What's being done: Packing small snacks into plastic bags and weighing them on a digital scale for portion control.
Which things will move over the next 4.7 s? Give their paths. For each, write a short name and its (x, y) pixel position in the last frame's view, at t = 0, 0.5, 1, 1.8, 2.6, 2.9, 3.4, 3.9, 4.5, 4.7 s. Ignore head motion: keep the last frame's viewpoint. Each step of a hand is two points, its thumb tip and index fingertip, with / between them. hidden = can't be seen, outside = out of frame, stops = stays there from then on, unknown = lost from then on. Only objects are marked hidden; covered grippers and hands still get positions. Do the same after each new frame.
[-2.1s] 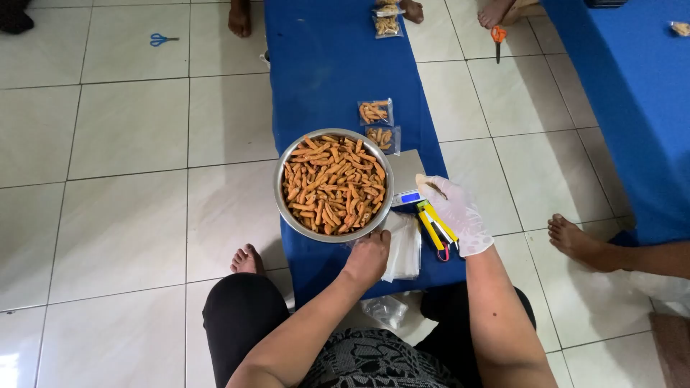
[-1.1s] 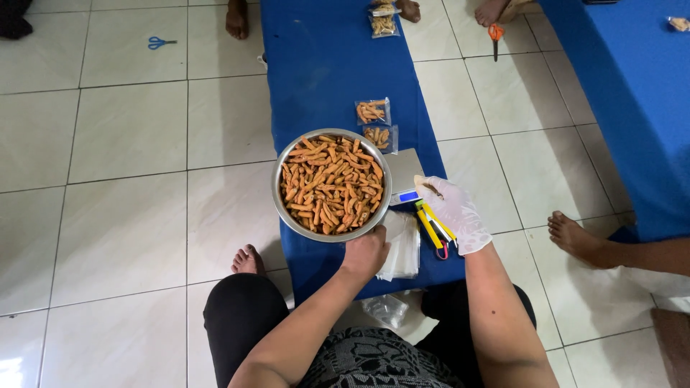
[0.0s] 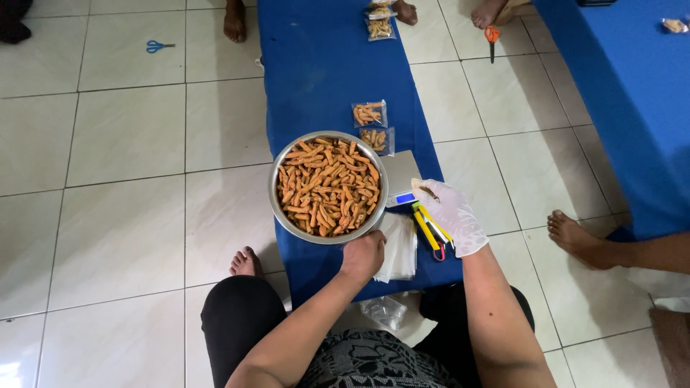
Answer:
small clear plastic bag: hidden hidden hidden (387, 227) (396, 221) (396, 223) (374, 204) (384, 197) stops
left hand: (380, 243)/(382, 243) (384, 247)/(381, 244) (386, 244)/(381, 243) (387, 244)/(382, 241) (396, 234)/(393, 233) (393, 227)/(392, 224) (373, 194)/(372, 193) (377, 188)/(380, 194) stops
right hand: (414, 194)/(415, 186) (414, 195)/(415, 188) (408, 208)/(413, 203) (390, 223)/(396, 212) (406, 211)/(400, 205) (414, 205)/(409, 201) (415, 183)/(407, 181) (391, 189)/(389, 194) (382, 203)/(383, 204) (381, 196)/(383, 170)

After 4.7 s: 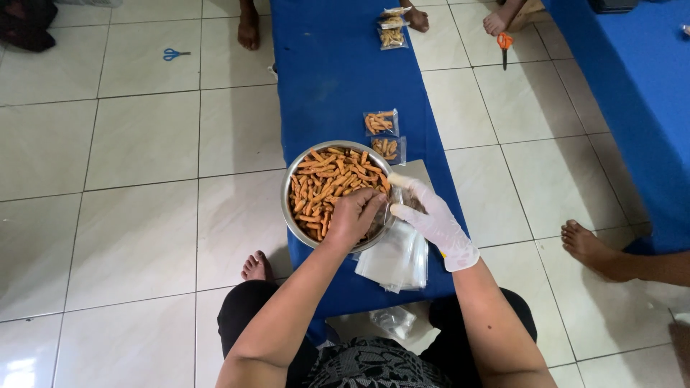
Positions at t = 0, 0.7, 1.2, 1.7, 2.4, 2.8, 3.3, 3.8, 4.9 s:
small clear plastic bag: (390, 209) (392, 211) (395, 206) (395, 206) (398, 202) (395, 201) (369, 191) (314, 181) (340, 179)
left hand: (381, 196)/(383, 205) (387, 203)/(387, 206) (387, 208)/(386, 206) (386, 201)/(389, 198) (370, 195)/(379, 175) (393, 198)/(383, 193) (357, 183)/(364, 174) (292, 175)/(309, 167) (321, 178)/(337, 166)
right hand: (389, 205)/(391, 178) (395, 214)/(399, 208) (397, 211)/(404, 208) (397, 206)/(403, 205) (404, 203)/(405, 195) (396, 203)/(397, 195) (371, 207)/(369, 179) (366, 240)/(354, 203) (379, 210)/(376, 193)

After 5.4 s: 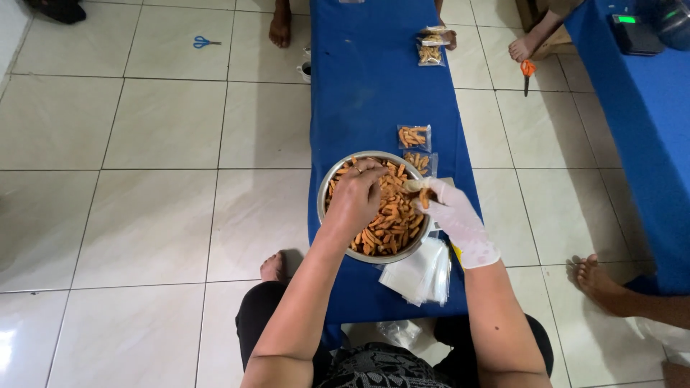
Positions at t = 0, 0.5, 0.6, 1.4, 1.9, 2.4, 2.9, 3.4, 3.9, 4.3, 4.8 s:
handful of orange snack sticks: (425, 197) (415, 188) (414, 186) (408, 182) hidden hidden hidden hidden hidden hidden hidden
handful of orange snack sticks: hidden hidden hidden hidden hidden (393, 223) (421, 198) (410, 185) stops
right hand: (417, 203)/(414, 190) (407, 190)/(402, 168) (408, 189)/(403, 168) (410, 181)/(399, 168) (387, 230)/(383, 203) (390, 226)/(386, 206) (412, 207)/(413, 187) (407, 197)/(405, 172) (408, 191)/(409, 169) (404, 191)/(406, 170) (401, 196)/(408, 176)

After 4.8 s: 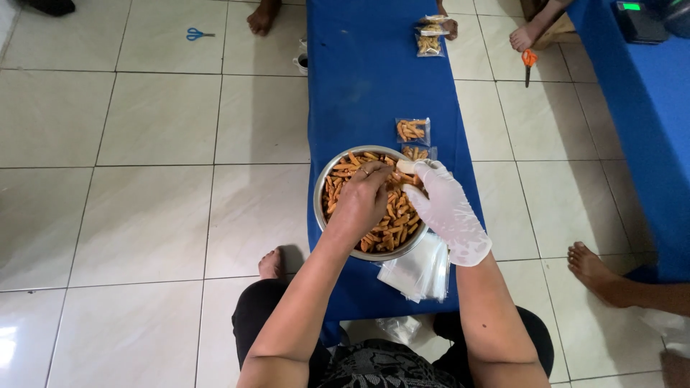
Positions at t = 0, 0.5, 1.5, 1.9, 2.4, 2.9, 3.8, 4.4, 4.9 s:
small clear plastic bag: (398, 190) (396, 191) (407, 196) (409, 197) (420, 214) (429, 207) (433, 215) (442, 193) (435, 166)
left hand: (379, 184)/(391, 170) (380, 186)/(389, 171) (407, 216)/(399, 182) (404, 219)/(409, 202) (424, 230)/(423, 219) (428, 232)/(425, 226) (423, 224)/(422, 219) (360, 161)/(361, 153) (361, 164)/(364, 155)
right hand: (401, 191)/(407, 171) (397, 185)/(389, 165) (424, 183)/(420, 178) (427, 193)/(439, 165) (425, 206)/(422, 197) (441, 201)/(438, 196) (431, 206)/(432, 203) (459, 185)/(460, 181) (452, 157)/(455, 157)

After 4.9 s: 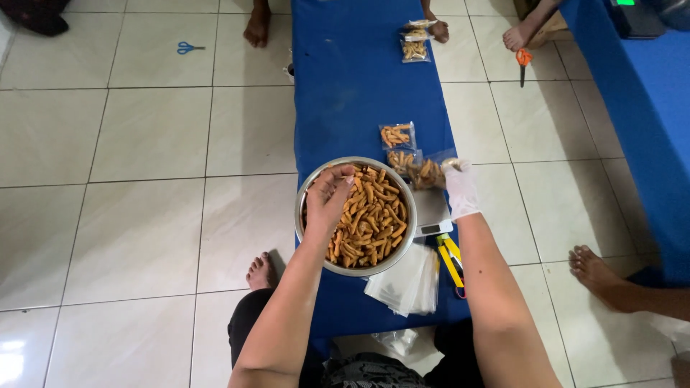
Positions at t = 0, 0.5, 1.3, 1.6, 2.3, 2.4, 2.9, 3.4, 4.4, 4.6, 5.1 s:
small clear plastic bag: (429, 172) (433, 199) (433, 203) (433, 203) (433, 203) (433, 203) (444, 196) (413, 241) (395, 224) (396, 222) (395, 228)
left hand: (349, 178)/(352, 169) (352, 180)/(356, 170) (351, 178)/(354, 170) (350, 178)/(354, 170) (350, 179)/(355, 169) (350, 178)/(354, 168) (367, 185)/(372, 175) (406, 233)/(420, 217) (385, 195)/(399, 189) (384, 197)/(395, 190) (379, 197)/(390, 191)
right hand: (446, 163)/(449, 162) (441, 188)/(443, 186) (471, 187)/(480, 191) (474, 186)/(481, 195) (480, 186)/(468, 197) (471, 187)/(468, 198) (462, 191)/(462, 190) (447, 223)/(442, 222) (402, 207)/(398, 204) (407, 206)/(402, 203) (407, 205)/(401, 196)

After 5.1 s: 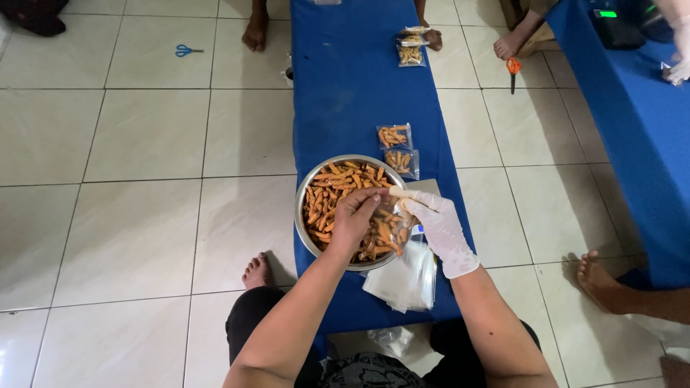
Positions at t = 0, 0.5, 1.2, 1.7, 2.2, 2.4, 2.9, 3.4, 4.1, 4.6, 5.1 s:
small clear plastic bag: (391, 226) (390, 229) (392, 229) (398, 228) (400, 226) (401, 225) (397, 225) (401, 231) (398, 230) (412, 237) (419, 234)
yellow stapler: (450, 259) (450, 259) (450, 259) (450, 259) (450, 259) (450, 259) (450, 259) (450, 259) (448, 259) (469, 214) (452, 211)
left hand: (377, 196)/(387, 190) (383, 198)/(389, 194) (389, 206)/(393, 207) (376, 203)/(389, 196) (380, 206)/(394, 195) (385, 206)/(394, 203) (390, 204)/(393, 203) (399, 214)/(403, 212) (395, 214)/(398, 214) (411, 225)/(410, 226) (418, 231)/(414, 228)
right hand: (404, 204)/(398, 196) (405, 207)/(397, 200) (399, 209)/(395, 201) (408, 206)/(403, 194) (416, 210)/(408, 203) (417, 210)/(408, 203) (416, 212)/(408, 202) (415, 218)/(411, 217) (435, 256)/(449, 236) (494, 189)/(473, 189) (480, 187)/(454, 186)

